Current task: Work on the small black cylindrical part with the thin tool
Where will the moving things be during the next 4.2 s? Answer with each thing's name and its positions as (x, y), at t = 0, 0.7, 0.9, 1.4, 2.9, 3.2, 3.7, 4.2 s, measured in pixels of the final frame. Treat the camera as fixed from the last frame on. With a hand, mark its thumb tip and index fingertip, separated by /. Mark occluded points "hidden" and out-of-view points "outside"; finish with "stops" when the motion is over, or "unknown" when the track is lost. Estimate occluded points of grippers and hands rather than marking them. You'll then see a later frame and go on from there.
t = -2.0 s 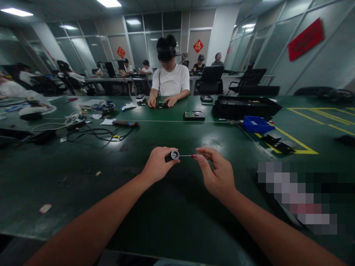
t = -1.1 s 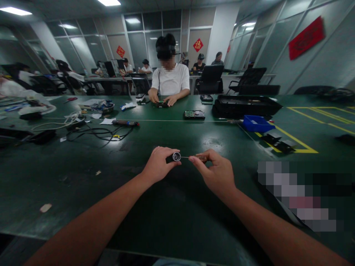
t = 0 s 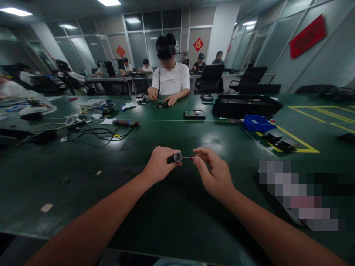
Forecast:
right hand: (195, 157)/(191, 154) (205, 147)/(201, 149) (203, 148)/(199, 149) (194, 154)/(204, 165) (198, 151)/(198, 152) (194, 156)/(200, 162) (201, 149)/(198, 150) (207, 144)/(203, 148)

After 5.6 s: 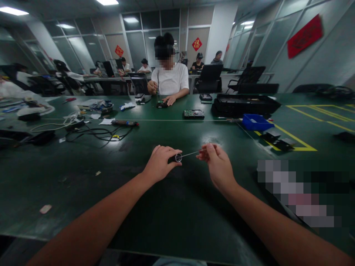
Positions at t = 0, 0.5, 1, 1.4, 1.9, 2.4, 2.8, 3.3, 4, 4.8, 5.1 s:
black cylinder with silver rim: (175, 158) (175, 158) (174, 158) (175, 159) (174, 161) (174, 158) (172, 155) (173, 155) (176, 162) (179, 166) (179, 170)
thin red-handled screwdriver: (199, 151) (196, 156) (197, 154) (197, 155) (200, 153) (203, 152) hidden hidden (196, 165) (197, 162) (198, 160)
small round metal insert: (179, 157) (178, 158) (178, 157) (179, 160) (179, 161) (180, 178) (180, 178) (183, 179) (183, 161) (184, 166) (184, 170)
left hand: (180, 162)/(182, 152) (179, 162)/(182, 152) (180, 163)/(181, 152) (180, 164)/(182, 154) (178, 165)/(181, 155) (178, 161)/(180, 152) (178, 158)/(178, 149) (179, 159)/(180, 150) (184, 166)/(186, 158) (185, 171)/(187, 163) (184, 177)/(189, 168)
right hand: (208, 142)/(203, 147) (199, 151)/(195, 151) (202, 151)/(198, 151) (201, 152)/(197, 152) (199, 150)/(198, 151) (198, 152)/(195, 153) (178, 181)/(177, 174) (188, 182)/(183, 182) (187, 163)/(181, 161) (184, 165)/(187, 160) (185, 169)/(188, 165)

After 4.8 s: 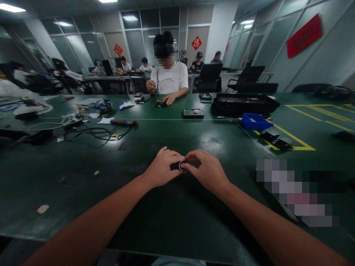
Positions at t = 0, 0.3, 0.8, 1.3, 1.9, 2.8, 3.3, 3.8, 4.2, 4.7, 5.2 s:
black cylinder with silver rim: (177, 166) (178, 170) (178, 169) (174, 158) stops
thin red-handled screwdriver: (196, 161) (196, 159) (197, 156) (198, 153) (194, 153) (194, 158) (196, 151) (195, 152) (195, 152) (195, 160) (194, 157)
small round metal insert: (183, 166) (183, 170) (182, 169) (178, 157) stops
left hand: (184, 171)/(186, 162) (183, 176)/(188, 168) (183, 175)/(188, 166) (180, 163)/(182, 153) (178, 159)/(178, 149) (180, 161)/(180, 151) stops
right hand: (183, 165)/(185, 160) (184, 168)/(187, 164) (185, 168)/(186, 163) (195, 155)/(188, 152) (198, 153)/(194, 148) (192, 161)/(187, 156) (205, 143)/(199, 146) (201, 147)/(198, 148) (201, 148)/(198, 147) (188, 157)/(202, 167) (193, 159)/(189, 155)

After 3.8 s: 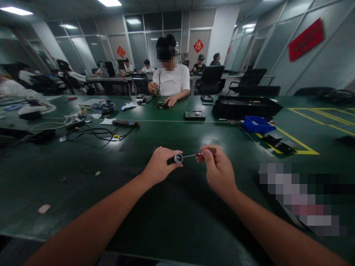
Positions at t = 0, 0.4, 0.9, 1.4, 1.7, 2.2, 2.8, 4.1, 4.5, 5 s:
thin red-handled screwdriver: (198, 154) (198, 155) (198, 162) (196, 160) (195, 156) (200, 153) (197, 154) (200, 154) (198, 155) (197, 157)
right hand: (204, 149)/(200, 150) (204, 151)/(201, 150) (191, 159)/(204, 170) (196, 162)/(192, 157) (199, 154)/(196, 151) (210, 145)/(205, 148) (203, 150)/(200, 150) (210, 143)/(205, 148) (204, 150)/(200, 151) (195, 158)/(193, 157)

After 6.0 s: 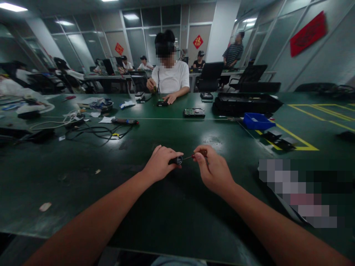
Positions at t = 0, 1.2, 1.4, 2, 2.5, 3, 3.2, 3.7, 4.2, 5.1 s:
black cylinder with silver rim: (175, 160) (173, 155) (173, 155) (177, 162) (178, 163) (179, 164) (179, 161) (172, 152) (174, 155) (175, 156)
thin red-handled screwdriver: (195, 156) (193, 168) (190, 170) (196, 164) (197, 159) (198, 159) (200, 155) (200, 149) (194, 154) (195, 160)
small round metal insert: (179, 160) (184, 172) (183, 172) (183, 160) (183, 163) (184, 164) (182, 161) (175, 151) (176, 154) (179, 156)
left hand: (180, 166)/(184, 155) (179, 159)/(180, 149) (179, 160)/(180, 149) (186, 167)/(188, 158) (186, 170)/(189, 157) (185, 170)/(189, 158) (184, 167)/(187, 155) (178, 156)/(178, 145) (180, 160)/(180, 149) (183, 161)/(182, 151)
right hand: (197, 153)/(194, 153) (184, 166)/(187, 169) (184, 172)/(184, 172) (186, 161)/(181, 158) (185, 162)/(190, 159) (186, 164)/(191, 157) (195, 158)/(193, 149) (195, 151)/(195, 137) (197, 155)/(194, 150) (188, 158)/(200, 167)

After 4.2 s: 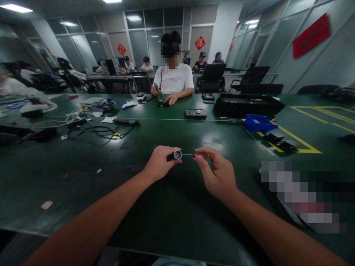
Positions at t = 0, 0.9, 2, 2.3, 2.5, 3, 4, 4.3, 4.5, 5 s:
right hand: (199, 157)/(195, 151) (190, 159)/(201, 168) (209, 143)/(204, 147) (207, 148)/(202, 149) (205, 151)/(201, 149) (193, 160)/(200, 164) (208, 147)/(203, 148) (203, 150)/(200, 149) (205, 149)/(201, 149) (198, 159)/(194, 159)

